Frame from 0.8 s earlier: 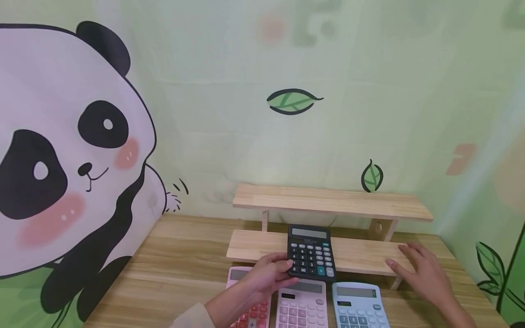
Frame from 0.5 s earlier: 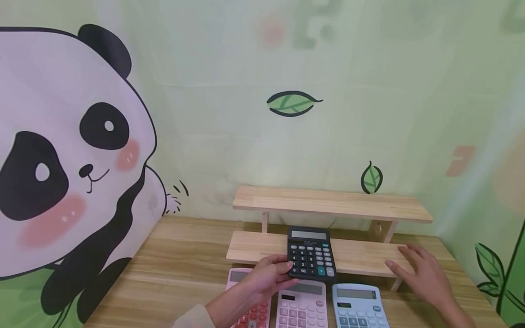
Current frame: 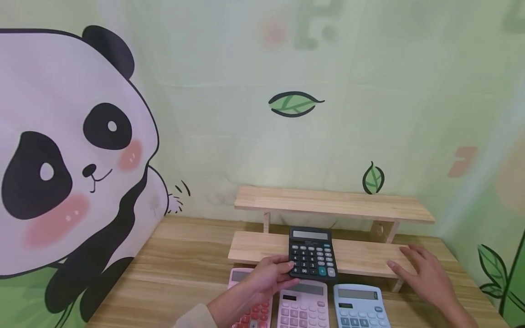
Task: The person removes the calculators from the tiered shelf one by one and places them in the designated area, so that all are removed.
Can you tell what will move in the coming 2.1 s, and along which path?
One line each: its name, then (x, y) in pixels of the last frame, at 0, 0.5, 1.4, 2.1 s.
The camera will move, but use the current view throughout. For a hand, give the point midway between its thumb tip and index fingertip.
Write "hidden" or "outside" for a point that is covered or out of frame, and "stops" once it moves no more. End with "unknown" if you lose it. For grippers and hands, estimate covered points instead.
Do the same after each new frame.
black calculator: (313, 253) (313, 254) (262, 253) (199, 260)
left hand: (289, 253) (289, 254) (241, 251) (182, 260)

